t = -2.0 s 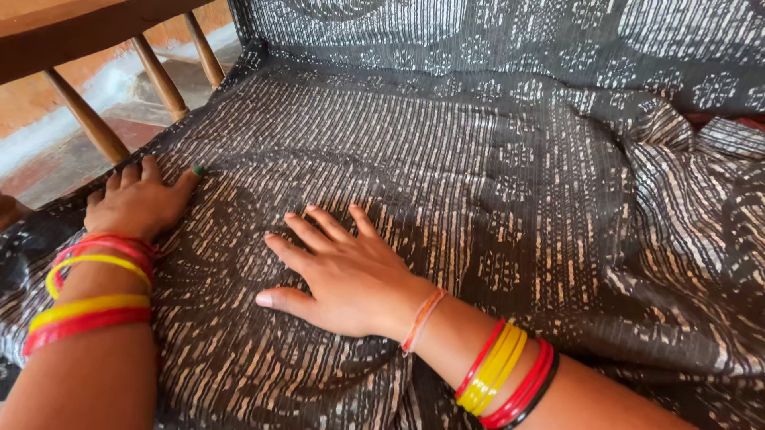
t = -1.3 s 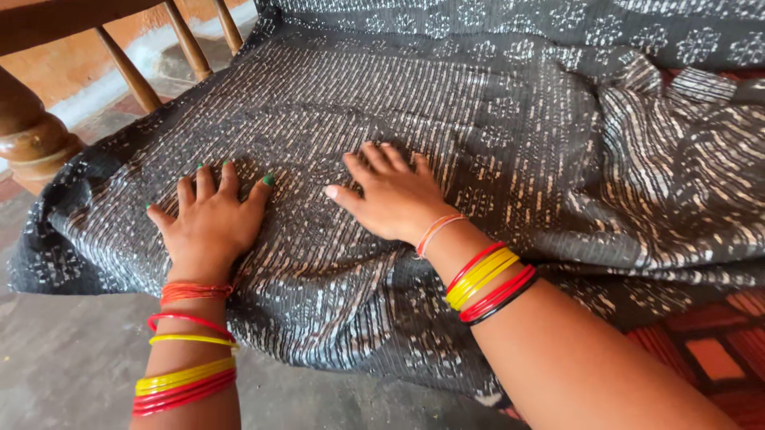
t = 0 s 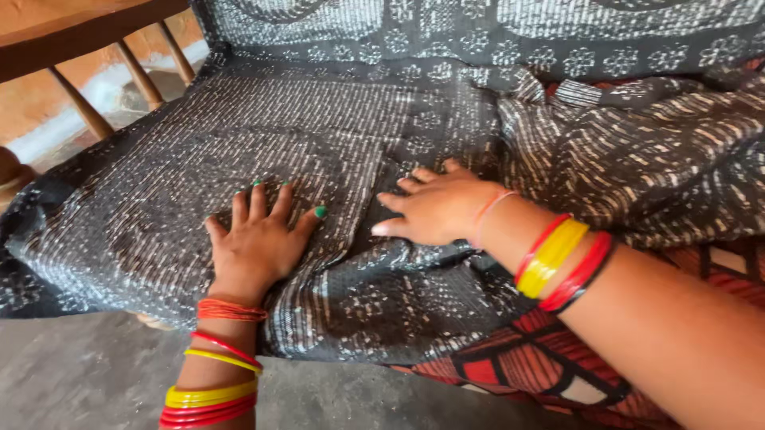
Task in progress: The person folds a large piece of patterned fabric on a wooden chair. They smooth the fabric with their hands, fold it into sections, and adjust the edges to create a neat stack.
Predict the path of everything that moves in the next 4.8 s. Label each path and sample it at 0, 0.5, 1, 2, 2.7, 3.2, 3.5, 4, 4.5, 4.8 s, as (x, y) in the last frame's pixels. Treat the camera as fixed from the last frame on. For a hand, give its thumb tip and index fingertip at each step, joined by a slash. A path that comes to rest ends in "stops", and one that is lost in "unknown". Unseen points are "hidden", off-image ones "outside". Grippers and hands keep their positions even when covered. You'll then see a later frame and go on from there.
dark grey and white patterned fabric: (466, 173) (472, 175) (487, 179) (506, 168) (506, 157) (495, 177) (496, 162) (509, 159) (531, 159) (534, 166)
left hand: (317, 214)/(285, 183) (355, 204)/(321, 185) (446, 201)/(412, 175) (448, 236)/(431, 211) (553, 157)/(516, 137) (554, 176)/(513, 148) (560, 173)/(523, 145) (569, 181)/(529, 152) (568, 192)/(534, 158) (568, 191)/(535, 159)
right hand: (385, 231)/(386, 194) (442, 222)/(433, 187) (520, 194)/(498, 163) (563, 188)/(534, 156) (573, 180)/(562, 170) (611, 156)/(602, 124) (613, 151)/(604, 119) (613, 155)/(606, 126) (635, 147)/(617, 118) (669, 147)/(649, 115)

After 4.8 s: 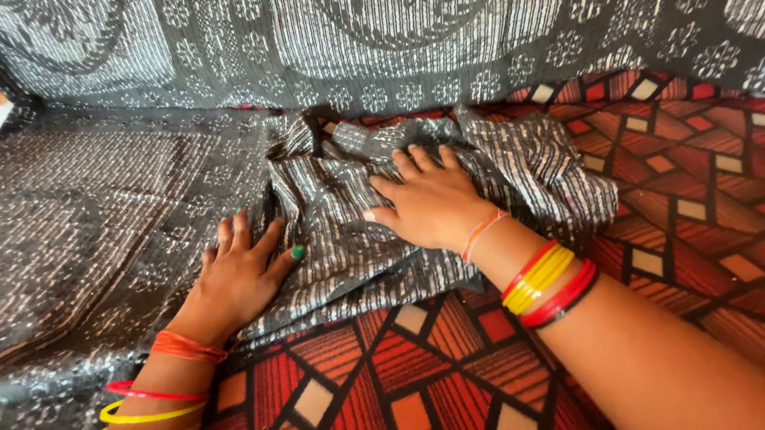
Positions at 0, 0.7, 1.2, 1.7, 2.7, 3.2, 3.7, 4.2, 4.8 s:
dark grey and white patterned fabric: (239, 239) (241, 236) (251, 233) (249, 230) (249, 232) (257, 233) stops
left hand: (294, 257)/(277, 221) (352, 224)/(335, 189) (379, 199)/(347, 175) (386, 201)/(349, 176) (375, 208)/(348, 174) (350, 223)/(372, 162) (379, 210)/(332, 174) (384, 211)/(354, 172) (384, 215)/(359, 181)
right hand: (369, 212)/(373, 174) (382, 223)/(381, 186) (410, 147)/(399, 125) (431, 189)/(424, 145) (464, 167)/(456, 163) (417, 185)/(408, 178) (502, 123)/(490, 111) (449, 164)/(409, 128) (535, 118)/(516, 95)

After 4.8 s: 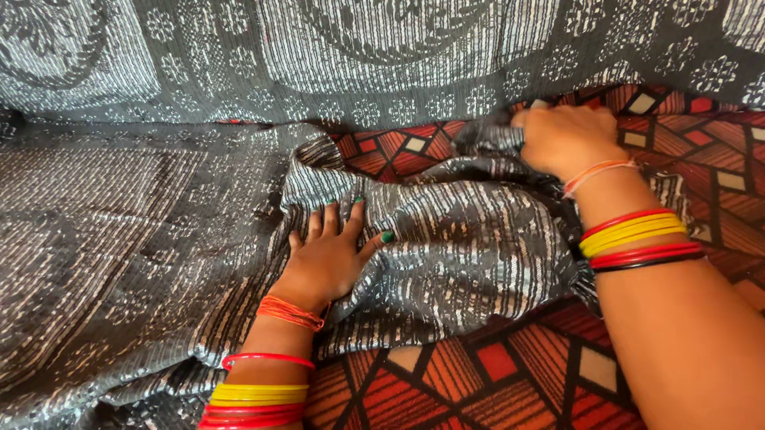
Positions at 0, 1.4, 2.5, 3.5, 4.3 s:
dark grey and white patterned fabric: (253, 253) (257, 261) (268, 245) (276, 239) (253, 239)
left hand: (380, 238)/(354, 202) (340, 249)/(323, 189) (368, 253)/(371, 238) (405, 200)/(380, 171) (363, 184)/(333, 160)
right hand: (531, 143)/(512, 119) (380, 228)/(372, 217) (441, 165)/(438, 152) (441, 150)/(437, 132) (457, 145)/(458, 122)

